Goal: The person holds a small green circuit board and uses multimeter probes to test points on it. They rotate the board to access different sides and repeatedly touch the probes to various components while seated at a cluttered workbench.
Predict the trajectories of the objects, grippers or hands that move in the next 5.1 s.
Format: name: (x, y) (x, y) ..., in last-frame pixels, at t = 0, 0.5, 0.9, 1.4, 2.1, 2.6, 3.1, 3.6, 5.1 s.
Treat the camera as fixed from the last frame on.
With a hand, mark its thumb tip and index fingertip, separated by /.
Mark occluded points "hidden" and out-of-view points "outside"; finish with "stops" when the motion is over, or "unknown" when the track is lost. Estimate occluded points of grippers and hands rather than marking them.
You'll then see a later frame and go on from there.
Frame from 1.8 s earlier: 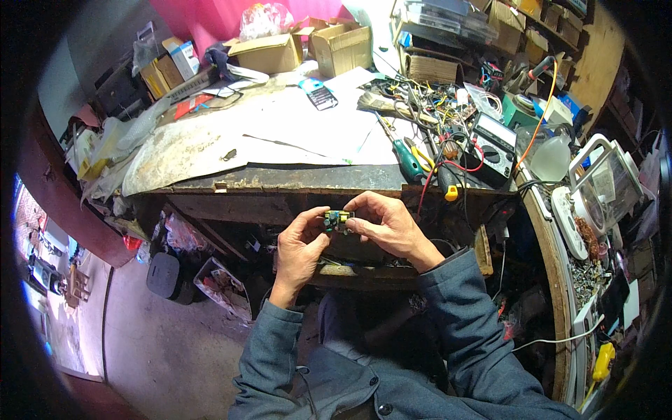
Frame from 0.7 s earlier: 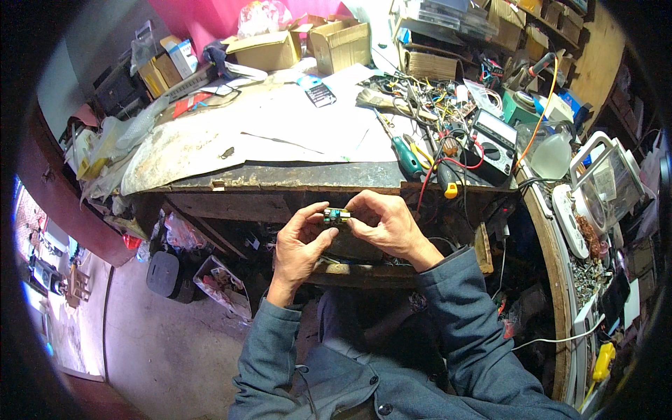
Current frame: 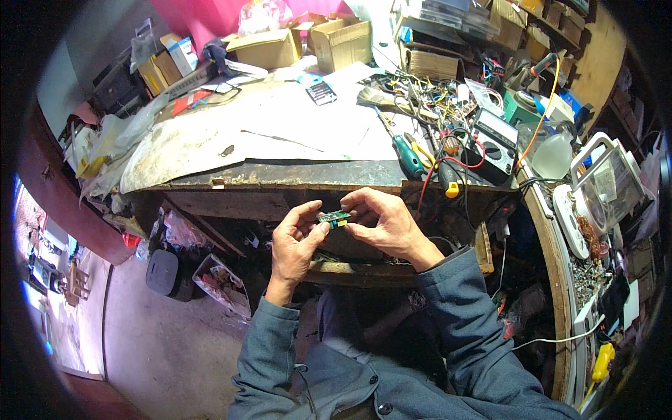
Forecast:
small green circuit board: (334, 218) (335, 218) (335, 218) (335, 219) (335, 215) (322, 216) (319, 212) (323, 214) (245, 325)
left hand: (326, 225)/(320, 203) (329, 232)/(318, 201) (332, 235)/(320, 201) (337, 236)/(328, 206) (332, 230)/(339, 218) (310, 217)/(331, 214) (306, 213)/(327, 212) (311, 211)/(333, 215) (246, 323)/(250, 322)
right hand: (349, 226)/(346, 204) (349, 231)/(342, 200) (351, 229)/(344, 198) (349, 229)/(343, 199) (347, 224)/(345, 201) (351, 219)/(349, 204) (357, 227)/(356, 218) (357, 225)/(356, 215) (309, 242)/(310, 237)

